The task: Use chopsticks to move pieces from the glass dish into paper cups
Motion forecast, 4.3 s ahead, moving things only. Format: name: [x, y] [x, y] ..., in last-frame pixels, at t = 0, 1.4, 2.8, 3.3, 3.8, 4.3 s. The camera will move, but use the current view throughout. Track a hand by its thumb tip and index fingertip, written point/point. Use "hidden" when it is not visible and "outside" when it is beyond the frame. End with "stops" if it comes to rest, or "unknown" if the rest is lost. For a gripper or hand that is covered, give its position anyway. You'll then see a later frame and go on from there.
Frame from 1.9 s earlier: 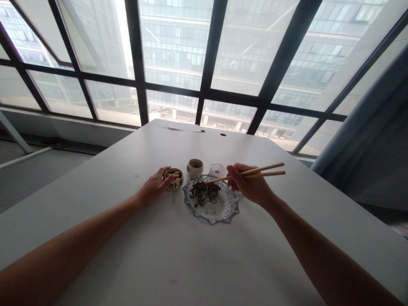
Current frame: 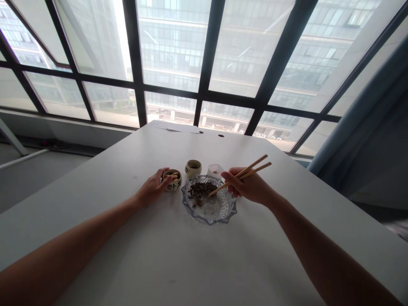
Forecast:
pair of wooden chopsticks: [241, 176] [248, 172] [234, 184] [232, 186] [233, 191] [233, 189]
left hand: [172, 175]/[170, 169] [172, 175]/[170, 169] [173, 175]/[171, 170] [173, 175]/[171, 170] [175, 181]/[171, 170] [177, 183]/[171, 170]
right hand: [220, 174]/[228, 188] [229, 164]/[231, 176] [215, 178]/[218, 190] [213, 182]/[220, 196] [210, 188]/[222, 203] [211, 190]/[219, 200]

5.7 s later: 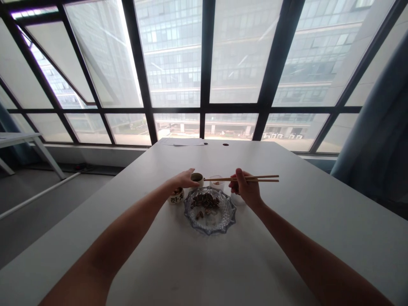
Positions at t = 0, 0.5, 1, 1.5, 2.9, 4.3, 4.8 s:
pair of wooden chopsticks: [242, 178] [225, 184] [240, 183] [232, 191] [307, 198] [245, 207] [254, 210]
translucent cup with dark pieces: [237, 196] hidden hidden hidden [246, 195] [235, 192] [235, 192]
left hand: [199, 185]/[196, 171] [198, 188]/[201, 175] [197, 187]/[200, 174] [201, 182]/[196, 172] [243, 198]/[244, 176] [188, 215]/[192, 206] [188, 220]/[193, 212]
right hand: [237, 167]/[232, 178] [211, 182]/[212, 187] [224, 175]/[226, 188] [219, 184]/[224, 196] [296, 182]/[282, 192] [230, 200]/[237, 213] [238, 200]/[239, 211]

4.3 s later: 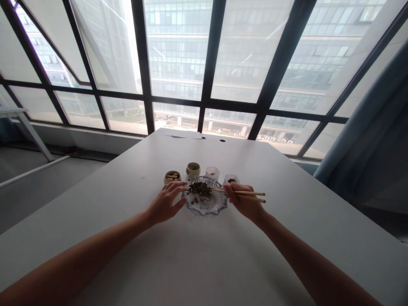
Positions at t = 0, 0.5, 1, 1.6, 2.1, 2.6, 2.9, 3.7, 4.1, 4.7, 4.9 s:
pair of wooden chopsticks: [237, 193] [244, 196] [241, 201] [266, 186] [238, 190] [229, 191] [228, 192] [239, 195] [242, 187] [246, 181] [235, 173]
left hand: [185, 198]/[189, 191] [184, 202]/[189, 196] [184, 202]/[188, 195] [184, 202]/[188, 194] [184, 202]/[187, 194] [184, 202]/[188, 195] [184, 202]/[188, 194] [176, 187]/[169, 169] [176, 182]/[166, 166] [194, 175]/[194, 161] [192, 176]/[196, 164]
right hand: [225, 186]/[229, 198] [231, 187]/[231, 197] [227, 192]/[230, 204] [253, 175]/[252, 185] [222, 182]/[227, 196] [214, 185]/[220, 198] [213, 186]/[220, 199] [225, 183]/[222, 189] [232, 176]/[225, 184] [239, 170]/[230, 178] [227, 165]/[222, 173]

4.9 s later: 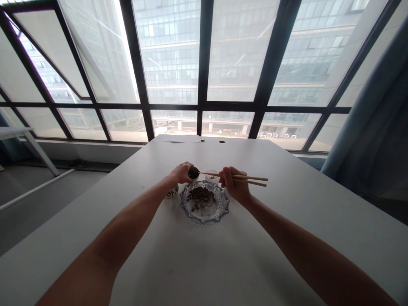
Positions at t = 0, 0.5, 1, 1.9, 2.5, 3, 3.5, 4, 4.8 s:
pair of wooden chopsticks: [233, 177] [214, 171] [220, 182] [228, 190] [237, 191] [230, 198] [235, 195] [246, 212] [283, 203]
left hand: [191, 182]/[195, 169] [192, 181]/[195, 170] [194, 179]/[191, 170] [177, 188]/[174, 178] [175, 189]/[174, 180] [175, 189]/[173, 180] [175, 189]/[173, 180] [195, 182]/[198, 171] [230, 191]/[234, 169]
right hand: [223, 169]/[220, 178] [204, 167]/[211, 176] [210, 173]/[211, 186] [216, 183]/[218, 194] [231, 179]/[227, 191] [218, 191]/[219, 201] [227, 188]/[223, 195] [228, 209]/[228, 209] [264, 192]/[261, 197]

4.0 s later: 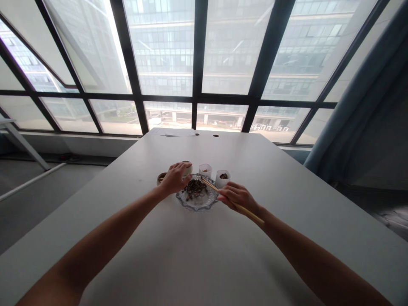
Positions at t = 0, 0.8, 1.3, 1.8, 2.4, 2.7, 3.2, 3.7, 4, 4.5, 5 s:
pair of wooden chopsticks: [232, 201] [263, 192] [266, 173] [223, 183] [223, 182] [228, 178] [230, 171] [208, 165] [219, 161] [214, 178] [220, 182]
left hand: [190, 175]/[192, 165] [222, 182]/[226, 163] [221, 182]/[221, 165] [172, 178]/[172, 171] [174, 175]/[172, 165] [185, 173]/[184, 161] [186, 175]/[189, 158] [186, 175]/[189, 157] [186, 175]/[189, 158] [182, 172]/[180, 161] [170, 187]/[164, 172]
right hand: [218, 198]/[218, 198] [249, 184]/[246, 188] [256, 162]/[247, 172] [212, 180]/[215, 190] [214, 175]/[213, 185] [222, 171]/[218, 179] [222, 164]/[217, 170] [199, 160]/[202, 167] [211, 154]/[209, 163] [202, 176]/[211, 185] [210, 177]/[211, 186]

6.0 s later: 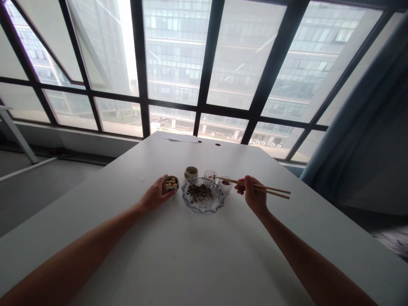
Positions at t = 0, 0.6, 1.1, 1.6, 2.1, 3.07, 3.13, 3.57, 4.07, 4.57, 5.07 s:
pair of wooden chopsticks: [253, 185] [258, 175] [229, 186] [231, 185] [230, 187] [231, 186] [231, 186] [232, 181] [263, 178] [266, 172] [266, 169]
left hand: [174, 191]/[169, 176] [175, 190]/[170, 176] [175, 191]/[170, 176] [175, 191]/[169, 176] [175, 191]/[169, 176] [175, 191]/[170, 176] [175, 191]/[170, 176] [175, 192]/[170, 176] [208, 182]/[203, 165] [229, 188]/[232, 167] [231, 189]/[232, 169]
right hand: [247, 176]/[240, 183] [247, 165]/[242, 175] [219, 180]/[220, 190] [219, 180]/[220, 191] [218, 182]/[222, 194] [218, 182]/[221, 191] [218, 182]/[221, 191] [225, 171]/[225, 183] [245, 169]/[247, 177] [253, 166]/[251, 176] [255, 162]/[252, 174]

